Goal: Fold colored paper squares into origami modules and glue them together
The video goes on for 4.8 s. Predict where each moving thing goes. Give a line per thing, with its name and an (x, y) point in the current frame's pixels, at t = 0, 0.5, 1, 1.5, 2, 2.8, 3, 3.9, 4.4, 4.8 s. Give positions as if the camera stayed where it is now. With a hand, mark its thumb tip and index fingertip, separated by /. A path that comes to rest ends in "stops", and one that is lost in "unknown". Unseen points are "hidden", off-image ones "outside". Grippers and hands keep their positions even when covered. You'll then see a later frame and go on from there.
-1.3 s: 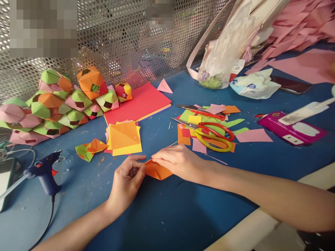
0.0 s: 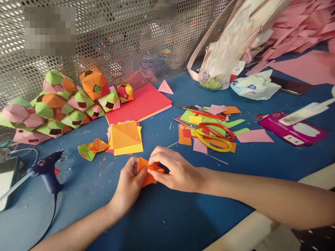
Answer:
orange folded origami module: (148, 172) (148, 168) (150, 173) (151, 174) (152, 177) (149, 172) (148, 173) (152, 170) (155, 177) (149, 168)
left hand: (150, 166)/(146, 168) (148, 164)/(145, 165) (151, 167)/(148, 168) (152, 169)/(150, 169) (152, 168)/(151, 170) (147, 166)/(147, 169) (147, 166)/(147, 168) (150, 167)/(152, 162) (152, 167)/(154, 173) (147, 162)/(149, 159)
right hand: (153, 169)/(152, 169) (151, 167)/(147, 164) (148, 165)/(148, 166) (153, 162)/(152, 166) (152, 164)/(153, 168) (151, 164)/(151, 166) (153, 163)/(153, 170) (154, 158)/(157, 164) (152, 164)/(150, 168) (152, 158)/(158, 165)

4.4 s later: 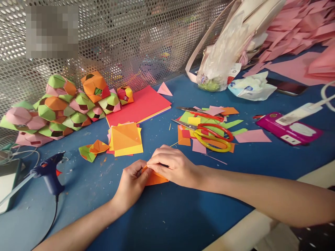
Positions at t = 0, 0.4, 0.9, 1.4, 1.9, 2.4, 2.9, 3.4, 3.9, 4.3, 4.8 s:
orange folded origami module: (155, 178) (149, 169) (148, 169) (149, 174) (158, 133) (157, 130) stops
left hand: (152, 167)/(154, 173) (147, 163)/(149, 159) (145, 162)/(151, 158) (148, 166)/(153, 167) (133, 153)/(128, 141) (128, 151)/(129, 150) (125, 150)/(128, 150) (122, 151)/(123, 152) (125, 153)/(124, 158) (127, 157)/(128, 155) (130, 161)/(133, 159)
right hand: (151, 164)/(150, 168) (152, 159)/(158, 165) (153, 158)/(163, 167) (152, 163)/(162, 170) (161, 131)/(160, 125) (155, 160)/(150, 161) (157, 157)/(154, 160) (158, 157)/(160, 164) (156, 156)/(154, 159) (156, 158)/(155, 162) (155, 155)/(153, 158)

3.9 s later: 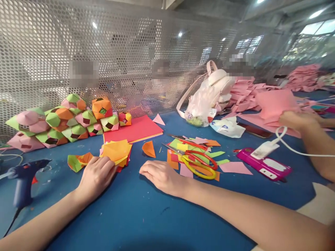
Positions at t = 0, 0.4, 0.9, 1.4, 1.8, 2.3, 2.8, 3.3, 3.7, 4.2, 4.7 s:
yellow paper square: hidden hidden (124, 167) (117, 163) (141, 188) (147, 186) (139, 186) (139, 196) stops
creased orange paper square: (115, 151) (115, 152) (118, 155) (117, 149) (118, 158) stops
left hand: (114, 166)/(112, 172) (115, 170)/(116, 169) (117, 174)/(120, 172) (112, 167)/(112, 166) (137, 222)/(144, 212) (120, 168)/(122, 166) (124, 176)/(129, 178) (121, 182)/(125, 183) (121, 184)/(125, 185) stops
right hand: (144, 173)/(141, 176) (143, 175)/(142, 180) (143, 172)/(141, 175) (143, 169)/(140, 168) (142, 178)/(138, 176) (148, 171)/(150, 170) (147, 178)/(141, 168) (144, 195)/(139, 198) (146, 195)/(149, 202) (149, 200)/(152, 210) (151, 202)/(153, 211)

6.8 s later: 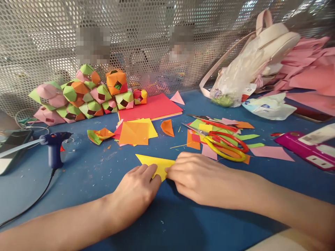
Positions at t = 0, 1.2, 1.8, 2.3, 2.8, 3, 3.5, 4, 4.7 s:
yellow paper square: (159, 167) (164, 167) (158, 167) (160, 168) (157, 158) (153, 146) (159, 163) (160, 162) (153, 169)
left hand: (154, 182)/(154, 189) (156, 179)/(153, 180) (157, 180)/(158, 171) (168, 190)/(154, 161) (144, 152)/(143, 154) (146, 151)/(143, 151) (146, 157)/(144, 145) (142, 160)/(149, 148) (138, 156)/(144, 149)
right hand: (175, 178)/(177, 184) (195, 180)/(180, 166) (171, 176)/(158, 164) (179, 165)/(168, 152) (165, 154)/(166, 125) (159, 157)/(163, 131) (167, 158)/(158, 145) (166, 155)/(167, 156) (164, 166)/(152, 165)

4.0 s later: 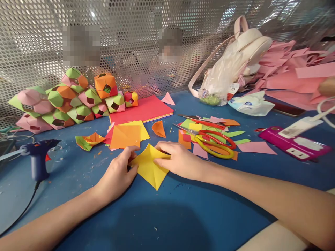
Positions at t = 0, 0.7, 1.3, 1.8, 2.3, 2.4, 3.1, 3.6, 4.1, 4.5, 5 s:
yellow paper square: (152, 166) (145, 174) (144, 173) stops
left hand: (134, 164)/(140, 152) (130, 161)/(136, 154) (130, 160)/(134, 156) (128, 158)/(134, 160) (128, 158)/(133, 161) (128, 159)/(133, 162) (132, 163)/(133, 162) (131, 163)/(134, 162) (131, 163)/(133, 162) (128, 160)/(132, 161) (133, 158)/(133, 162)
right hand: (157, 158)/(159, 159) (156, 170)/(143, 169) (155, 170)/(145, 170) (153, 177)/(146, 178) (156, 179)/(151, 180) (156, 180)/(151, 182) (154, 181)/(151, 185) (153, 184)/(150, 188) (153, 192)/(149, 191) (156, 202)/(150, 194) (155, 205)/(150, 194)

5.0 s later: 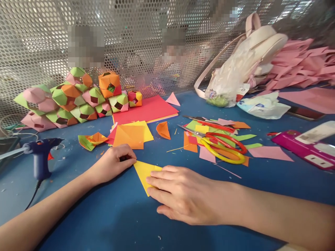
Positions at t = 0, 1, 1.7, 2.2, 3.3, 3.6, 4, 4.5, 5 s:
yellow paper square: (146, 174) (149, 169) (150, 170) (151, 171) (149, 175) (150, 176) (154, 177) (157, 176) (152, 178)
left hand: (136, 160)/(136, 164) (149, 183)/(150, 192) (140, 185)/(146, 177) (142, 186)/(146, 180) (142, 185)/(149, 174) (141, 184)/(148, 176) (146, 183)/(144, 172) (148, 185)/(149, 170) (147, 183)/(149, 160)
right hand: (159, 211)/(153, 198) (160, 219)/(151, 196) (160, 218)/(150, 195) (163, 220)/(153, 198) (163, 190)/(152, 181) (166, 191)/(152, 176) (176, 197)/(175, 182) (184, 173)/(181, 174) (170, 181)/(155, 173)

